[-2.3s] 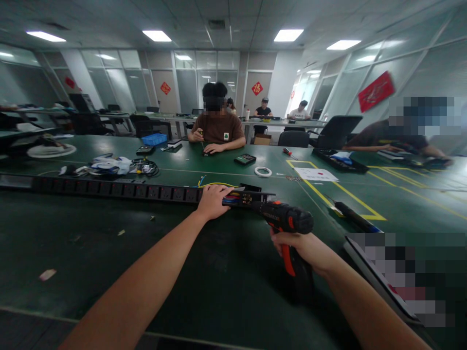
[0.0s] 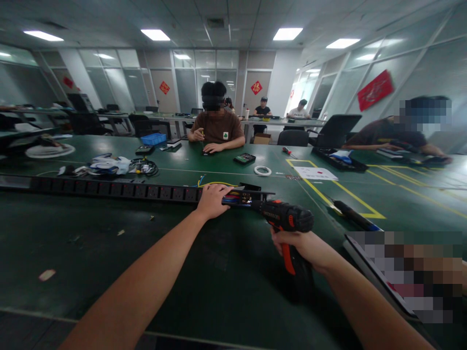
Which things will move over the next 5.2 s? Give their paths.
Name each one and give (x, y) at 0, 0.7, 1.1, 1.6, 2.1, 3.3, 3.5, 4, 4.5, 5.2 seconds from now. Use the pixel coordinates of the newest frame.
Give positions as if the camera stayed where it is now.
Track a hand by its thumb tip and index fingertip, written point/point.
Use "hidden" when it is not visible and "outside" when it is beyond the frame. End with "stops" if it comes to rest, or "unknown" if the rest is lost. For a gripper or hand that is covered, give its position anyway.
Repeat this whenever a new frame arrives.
right hand: (273, 239)/(275, 242) (273, 239)/(276, 242) (272, 238)/(271, 238) (270, 234)/(266, 231) (272, 237)/(275, 241) (272, 237)/(275, 241) (272, 238)/(275, 242) (272, 238)/(275, 242) (272, 238)/(275, 242) (273, 237)/(272, 238)

